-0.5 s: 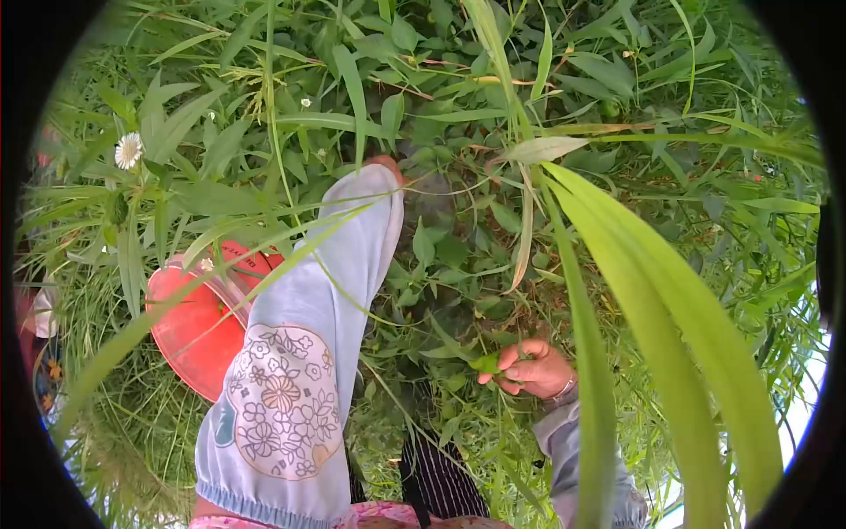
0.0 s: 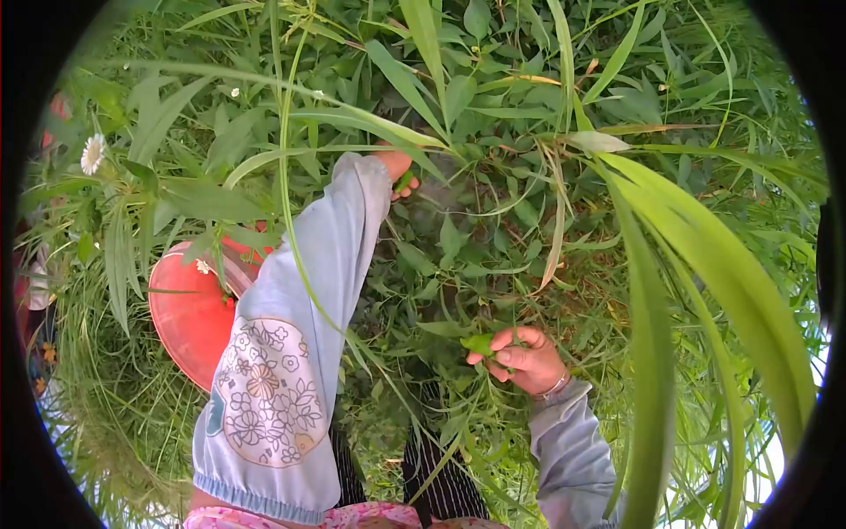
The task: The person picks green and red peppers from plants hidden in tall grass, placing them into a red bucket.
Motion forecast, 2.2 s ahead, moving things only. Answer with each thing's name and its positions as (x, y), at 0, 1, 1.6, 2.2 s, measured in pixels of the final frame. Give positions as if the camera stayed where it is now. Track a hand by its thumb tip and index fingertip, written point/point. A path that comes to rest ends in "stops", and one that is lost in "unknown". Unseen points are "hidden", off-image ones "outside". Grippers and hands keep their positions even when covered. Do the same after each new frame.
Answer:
green pepper: (478, 344) (483, 342) (364, 367) hidden
small bunch of green peppers: (403, 180) (407, 246) (305, 362) hidden
left hand: (430, 148)/(421, 160) (435, 206)/(435, 200) (312, 337)/(317, 317) (242, 352)/(244, 349)
right hand: (502, 355)/(494, 345) (506, 354)/(498, 343) (378, 384)/(365, 370) (275, 367)/(285, 327)

